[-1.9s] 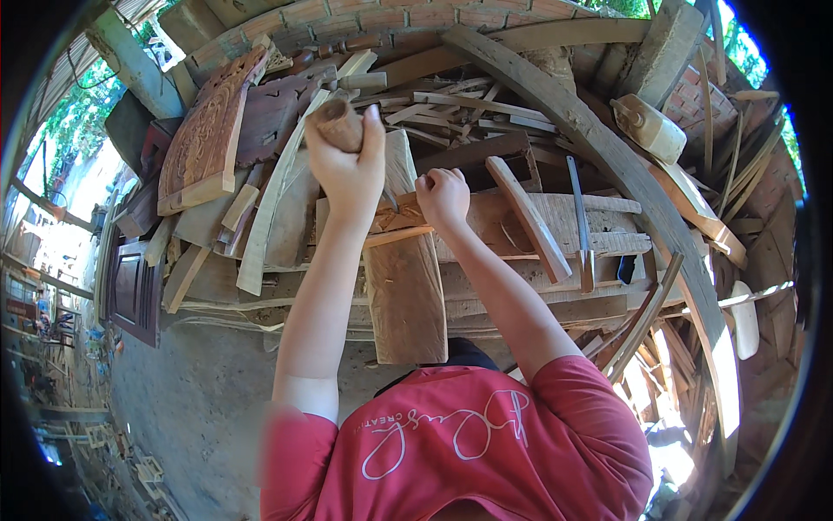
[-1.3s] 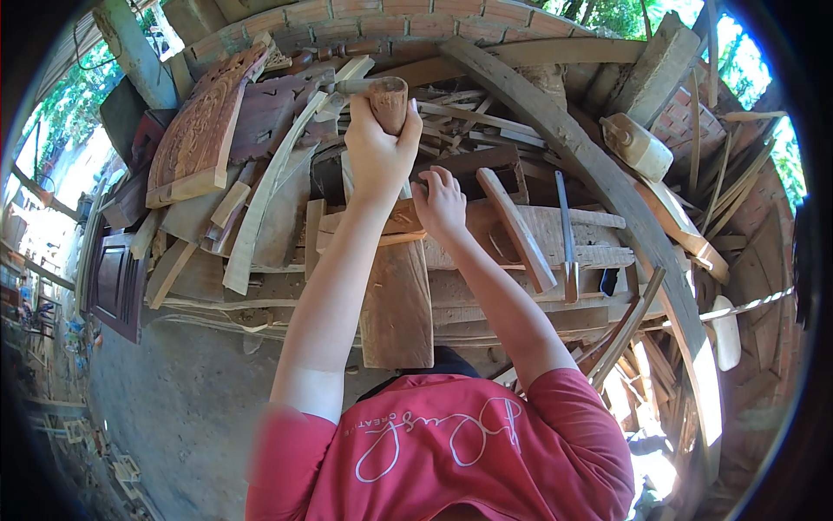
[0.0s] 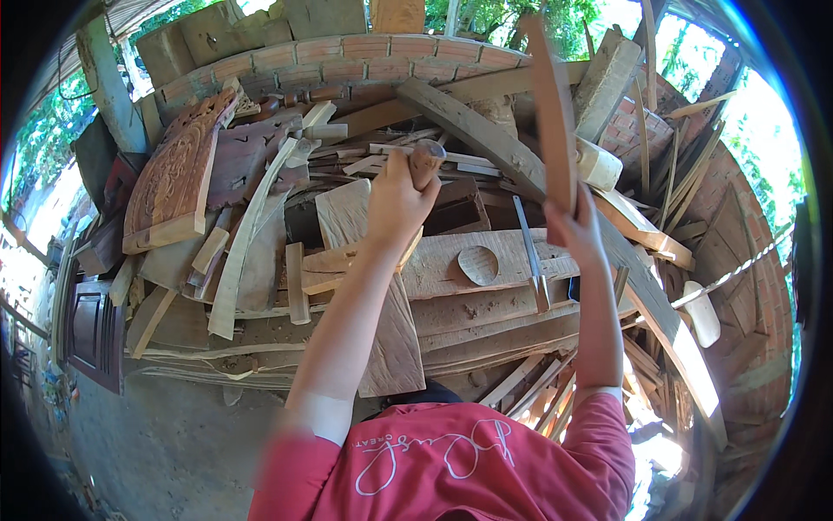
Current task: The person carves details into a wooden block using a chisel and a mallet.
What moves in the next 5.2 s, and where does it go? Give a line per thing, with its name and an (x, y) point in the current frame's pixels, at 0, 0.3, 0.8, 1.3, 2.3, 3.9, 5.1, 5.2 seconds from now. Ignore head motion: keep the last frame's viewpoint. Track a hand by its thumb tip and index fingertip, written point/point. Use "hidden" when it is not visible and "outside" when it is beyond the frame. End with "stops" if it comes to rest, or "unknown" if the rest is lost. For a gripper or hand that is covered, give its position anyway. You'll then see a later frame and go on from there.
wooden-handled chisel: (416, 178) (415, 180) (412, 176) (411, 174) (382, 175) (406, 175) (415, 199) (416, 205)
wooden bar mallet: (553, 128) (477, 142) (594, 106) (539, 151) (551, 130) (521, 188) (474, 256) (474, 256)
left hand: (430, 172)/(411, 162) (427, 174)/(409, 169) (426, 170)/(409, 167) (424, 169)/(405, 165) (400, 164)/(382, 158) (421, 172)/(404, 167) (422, 235)/(398, 195) (389, 266)/(369, 220)
right hand: (545, 211)/(554, 176) (543, 220)/(544, 173) (562, 206)/(554, 154) (541, 232)/(534, 183) (563, 238)/(548, 197) (540, 256)/(551, 221) (427, 156)/(427, 137) (440, 160)/(438, 143)

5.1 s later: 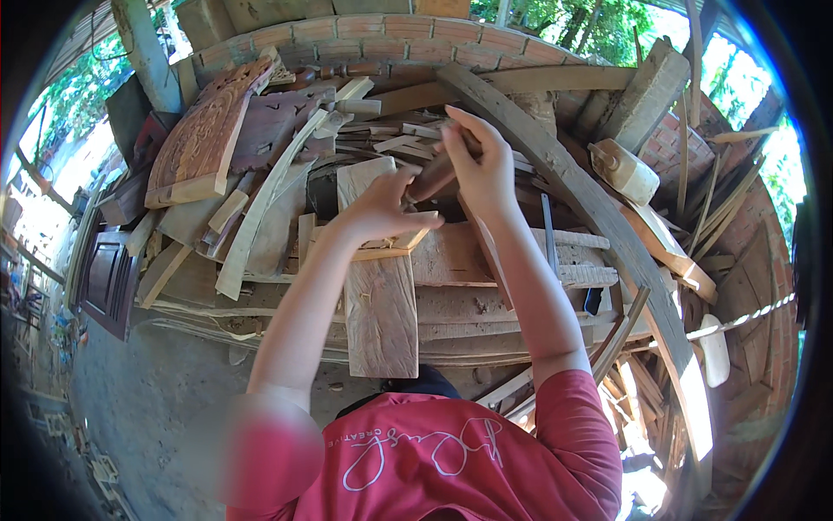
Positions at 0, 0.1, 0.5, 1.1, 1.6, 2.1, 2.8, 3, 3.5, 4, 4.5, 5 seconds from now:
wooden-handled chisel: (427, 181) (426, 187) (452, 204) (438, 197) (482, 200) (482, 198) (476, 181) (438, 164) (391, 163) (379, 151) (380, 150) (394, 141)
angled carved wooden block: (377, 241) (374, 239) (375, 243) (370, 235) (362, 228) (358, 225) (358, 225) (358, 225) (365, 226) (369, 221) stops
left hand: (430, 219)/(412, 175) (395, 248)/(382, 198) (372, 271)/(357, 222) (374, 269)/(351, 226) (363, 239)/(348, 224) (363, 235)/(360, 232) (284, 286)/(279, 286) (287, 297)/(256, 284) (368, 258)/(330, 227) (371, 250)/(338, 219) stops
right hand: (441, 137)/(444, 118) (455, 142)/(455, 125) (507, 168)/(502, 154) (495, 151)/(484, 156) (542, 169)/(533, 179) (543, 163)/(534, 173) (549, 128)/(528, 133) (504, 103)/(483, 114) (408, 112)/(402, 119) (377, 90)/(377, 104) (371, 87)/(369, 90) (405, 68)/(400, 61)

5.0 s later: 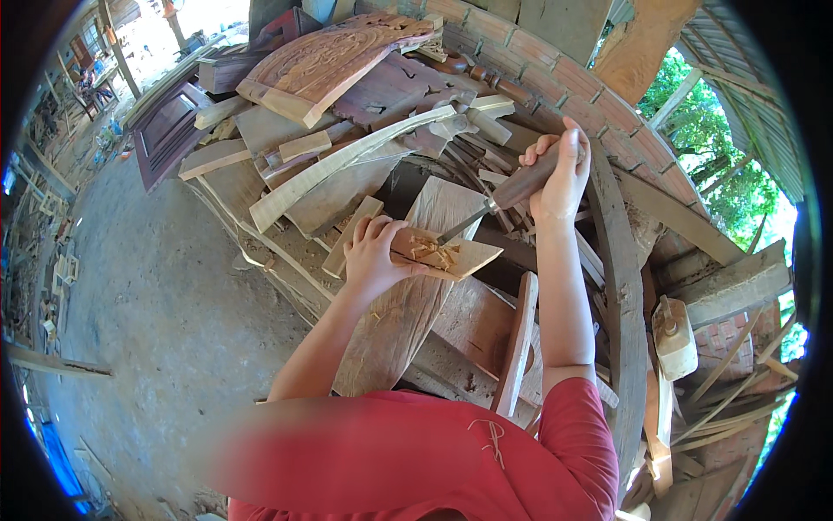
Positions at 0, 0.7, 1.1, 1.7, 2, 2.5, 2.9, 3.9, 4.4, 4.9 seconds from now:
wooden-handled chisel: (504, 197) (489, 204) (486, 205) (486, 201) (485, 198) (478, 199) (481, 196) (486, 201) (491, 175) (445, 171)
right hand: (562, 132)/(561, 120) (544, 151)/(560, 137) (532, 147)/(544, 143) (519, 139)/(532, 137) (511, 135)/(526, 132) (486, 141)/(507, 132) (493, 133)/(512, 128) (499, 146)/(523, 141) (490, 169)/(526, 126) (503, 345)/(538, 342)

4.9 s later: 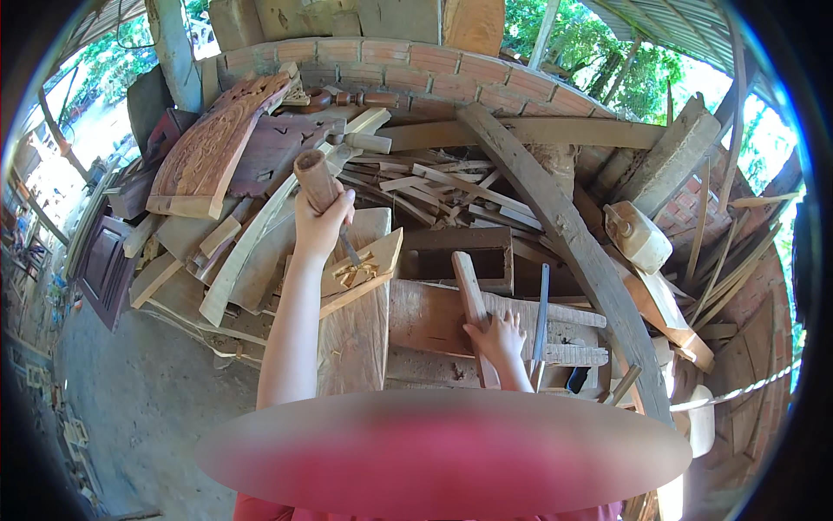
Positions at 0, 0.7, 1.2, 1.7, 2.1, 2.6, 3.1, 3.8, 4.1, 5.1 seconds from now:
wooden-handled chisel: (328, 208) (355, 205) (398, 216) (389, 214) (385, 211) (371, 213) (377, 208) (379, 210) (371, 209) (380, 210)
wooden bar mallet: (476, 319) (498, 289) (623, 200) (434, 222) (448, 225) (510, 183) (660, 191) (645, 198) (474, 216) (489, 305)
left hand: (353, 192)/(343, 199) (378, 202)/(367, 207) (416, 222)/(404, 215) (413, 217)/(403, 207) (407, 217)/(398, 207) (389, 220)/(382, 208) (396, 217)/(390, 202) (398, 216)/(392, 203) (393, 216)/(387, 204) (401, 216)/(393, 205)
right hand: (467, 326)/(500, 308) (501, 318)/(519, 308) (557, 240)/(568, 188) (515, 233)/(542, 176) (492, 279)/(492, 223) (533, 244)/(542, 186) (612, 240)/(604, 169) (554, 258)/(578, 183) (514, 286)/(533, 221) (490, 328)/(504, 311)

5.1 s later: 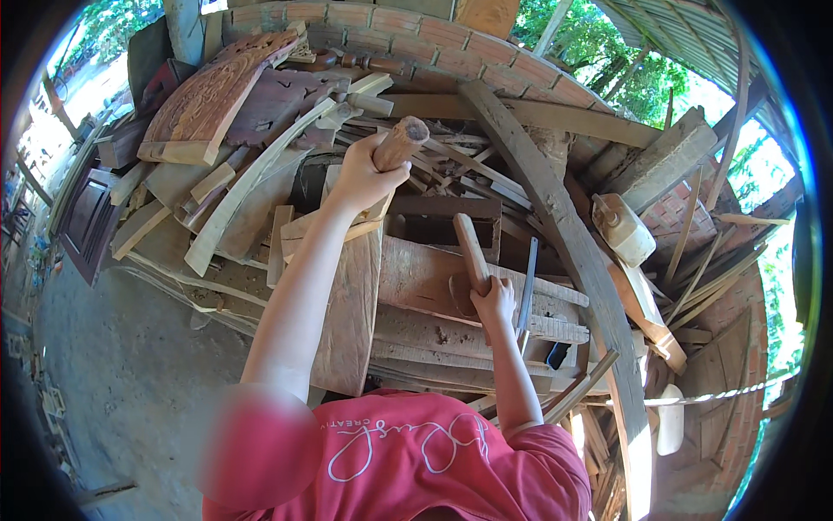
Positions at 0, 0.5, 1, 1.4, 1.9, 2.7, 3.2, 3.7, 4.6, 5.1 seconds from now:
wooden-handled chisel: (385, 159) (384, 159) (389, 187) (409, 228) (424, 238) (430, 183) (431, 179) (417, 178) (441, 170) (439, 166)
angled carved wooden block: (336, 228) (336, 228) (338, 221) (338, 240) (360, 233) (360, 239) (357, 237) stops
left hand: (406, 166)/(398, 155) (408, 172)/(395, 155) (345, 240)/(327, 197) (361, 242)/(328, 223) (381, 243)/(350, 230) stops
right hand: (475, 294)/(491, 279) (439, 221)/(474, 172) (396, 159)/(406, 142) (448, 245)/(454, 221) (462, 268)/(464, 253) (480, 140)/(477, 148) (480, 140)/(479, 151) (452, 133)/(457, 139) (503, 127)/(497, 138) (482, 119)/(485, 128)

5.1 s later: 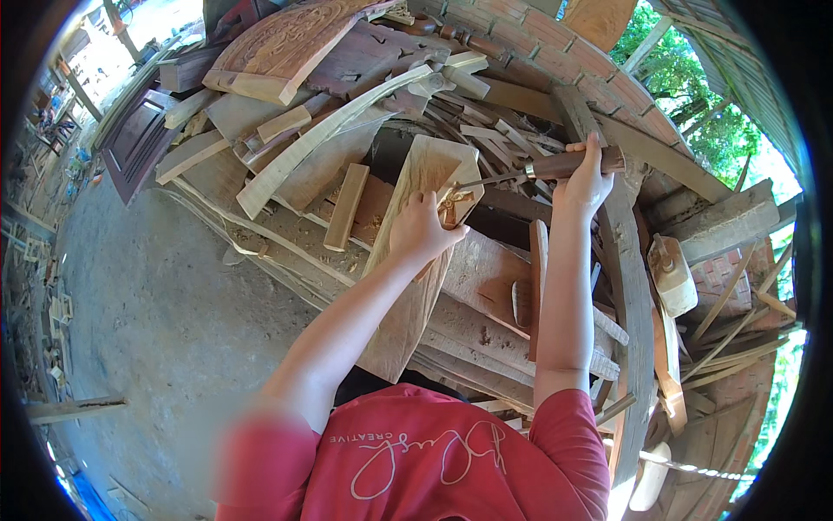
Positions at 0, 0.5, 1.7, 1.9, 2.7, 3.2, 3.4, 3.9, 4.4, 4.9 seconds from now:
wooden-handled chisel: (539, 169) (520, 155) (534, 198) (540, 205) (509, 193) (509, 191) (517, 176) (519, 173) (518, 173) (501, 174)
right hand: (593, 135)/(593, 145) (558, 101)/(563, 112) (593, 181)/(587, 191) (599, 189)/(594, 200) (534, 157)/(545, 170) (508, 158)/(523, 170) (515, 134)/(527, 149) (540, 132)/(544, 143) (524, 131)/(537, 136) (492, 132)/(512, 137)

